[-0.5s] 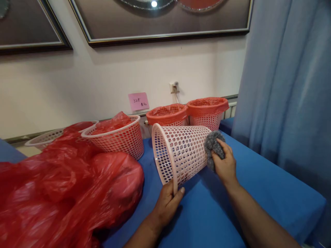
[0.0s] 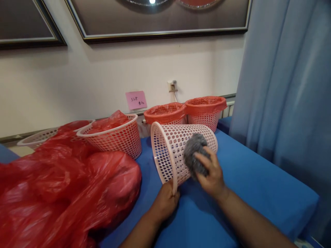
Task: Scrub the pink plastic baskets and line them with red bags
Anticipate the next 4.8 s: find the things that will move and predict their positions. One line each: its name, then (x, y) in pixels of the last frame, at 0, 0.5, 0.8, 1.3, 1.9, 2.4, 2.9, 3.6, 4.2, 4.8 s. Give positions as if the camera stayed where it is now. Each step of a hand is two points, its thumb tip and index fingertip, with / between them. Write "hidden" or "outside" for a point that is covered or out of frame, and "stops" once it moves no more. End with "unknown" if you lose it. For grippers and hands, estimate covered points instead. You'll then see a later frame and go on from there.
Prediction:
pink perforated plastic basket: (180, 150) (181, 147) (181, 149) (182, 146) (178, 147) (181, 149) (180, 147) (182, 147) (179, 150) (171, 150)
gray scrubbing cloth: (196, 154) (184, 172) (199, 153) (186, 170) (189, 164) (201, 152) (188, 171) (187, 172) (210, 147) (203, 144)
left hand: (179, 194)/(192, 178) (187, 190)/(191, 179) (177, 182)/(180, 175) (180, 194)/(191, 178) (183, 185)/(192, 180) (177, 181)/(181, 174) (184, 189)/(192, 175) (187, 188)/(187, 178) (184, 184)/(187, 172) (181, 181)/(183, 169)
right hand: (200, 168)/(196, 155) (189, 193)/(179, 181) (200, 165)/(197, 153) (191, 186)/(184, 175) (192, 181)/(186, 167) (202, 162)/(200, 150) (191, 191)/(183, 181) (189, 195)/(181, 185) (202, 151)/(215, 137) (196, 148)/(204, 135)

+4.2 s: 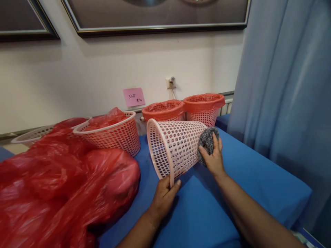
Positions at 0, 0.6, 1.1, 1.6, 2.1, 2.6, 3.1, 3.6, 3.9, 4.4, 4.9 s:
pink perforated plastic basket: (177, 147) (169, 147) (178, 144) (171, 145) (171, 148) (172, 146) (170, 150) (169, 149) (173, 146) (171, 148) (174, 145)
gray scrubbing cloth: (207, 144) (200, 141) (184, 149) (184, 155) (206, 138) (184, 160) (195, 148) (207, 141) (186, 167) (209, 142) (177, 168)
left hand: (181, 180)/(185, 169) (178, 178)/(181, 166) (177, 177)/(182, 171) (180, 182)/(185, 170) (180, 181)/(183, 169) (182, 182)/(186, 171) (182, 189)/(192, 174) (181, 187)/(187, 176) (183, 191)/(188, 176) (179, 183)/(183, 170) (175, 178)/(178, 178)
right hand: (200, 148)/(212, 134) (194, 145)/(202, 132) (185, 161)/(184, 144) (189, 167)/(183, 150) (204, 141)/(207, 130) (189, 177)/(181, 163) (196, 160)/(195, 144) (204, 142)/(206, 133) (190, 181)/(185, 167) (207, 140)/(211, 131) (185, 180)/(176, 168)

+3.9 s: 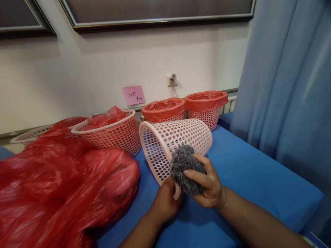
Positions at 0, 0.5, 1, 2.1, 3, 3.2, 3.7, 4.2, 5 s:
gray scrubbing cloth: (186, 169) (211, 141) (177, 170) (197, 144) (180, 171) (189, 155) (180, 168) (201, 143) (192, 158)
left hand: (184, 193)/(189, 178) (179, 185)/(184, 172) (175, 181)/(178, 180) (178, 183)/(189, 174) (181, 187)/(184, 176) (177, 180)/(182, 174) (181, 185)/(188, 175) (181, 185)/(192, 175) (182, 191)/(192, 180)
right hand: (191, 185)/(186, 171) (209, 140)/(213, 131) (186, 182)/(176, 171) (199, 155)/(199, 140) (185, 191)/(175, 180) (195, 166)/(189, 152) (186, 185)/(177, 172) (202, 153)/(201, 137) (196, 171)/(192, 155)

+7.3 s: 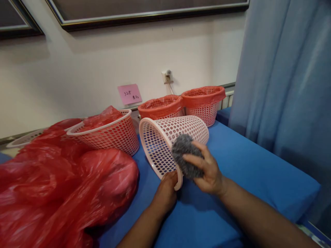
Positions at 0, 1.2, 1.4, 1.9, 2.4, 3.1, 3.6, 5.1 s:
gray scrubbing cloth: (187, 156) (204, 140) (209, 137) (201, 141) (182, 165) (186, 160) (187, 156) (194, 157)
left hand: (183, 181)/(190, 174) (179, 182)/(183, 170) (181, 186)/(188, 170) (179, 181)/(184, 169) (184, 183)/(187, 175) (180, 184)/(190, 170) unknown
right hand: (193, 168)/(185, 153) (205, 144)/(206, 130) (209, 137)/(213, 127) (203, 146)/(203, 132) (187, 187)/(177, 173) (192, 172)/(184, 159) (194, 167)/(187, 152) (199, 172)/(190, 161)

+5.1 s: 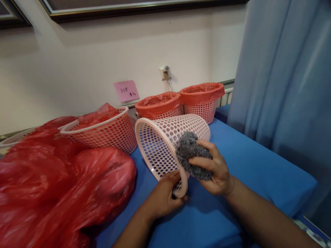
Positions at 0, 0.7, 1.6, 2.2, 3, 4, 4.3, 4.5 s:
gray scrubbing cloth: (192, 156) (183, 156) (177, 165) (194, 142) (172, 168) (199, 136) (175, 169) (190, 144)
right hand: (198, 171)/(189, 160) (190, 170)/(182, 154) (183, 185)/(172, 174) (195, 151)/(194, 135) (180, 184)/(167, 171) (198, 145)/(197, 130) (181, 193)/(168, 178) (194, 153)/(190, 139)

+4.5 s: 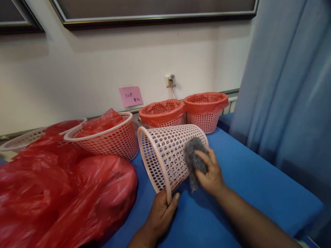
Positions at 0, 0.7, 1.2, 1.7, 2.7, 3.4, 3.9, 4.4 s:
gray scrubbing cloth: (195, 158) (210, 148) (182, 183) (201, 151) (186, 182) (208, 147) (186, 172) (205, 147)
left hand: (179, 195)/(184, 180) (179, 195)/(188, 182) (180, 200)/(184, 184) (181, 200)/(190, 183) unknown
right hand: (199, 167)/(196, 152) (209, 149)/(210, 139) (190, 207)/(178, 196) (203, 165)/(200, 149) (194, 202)/(184, 189) (202, 151)/(212, 137) (192, 187)/(184, 171) (206, 160)/(205, 143)

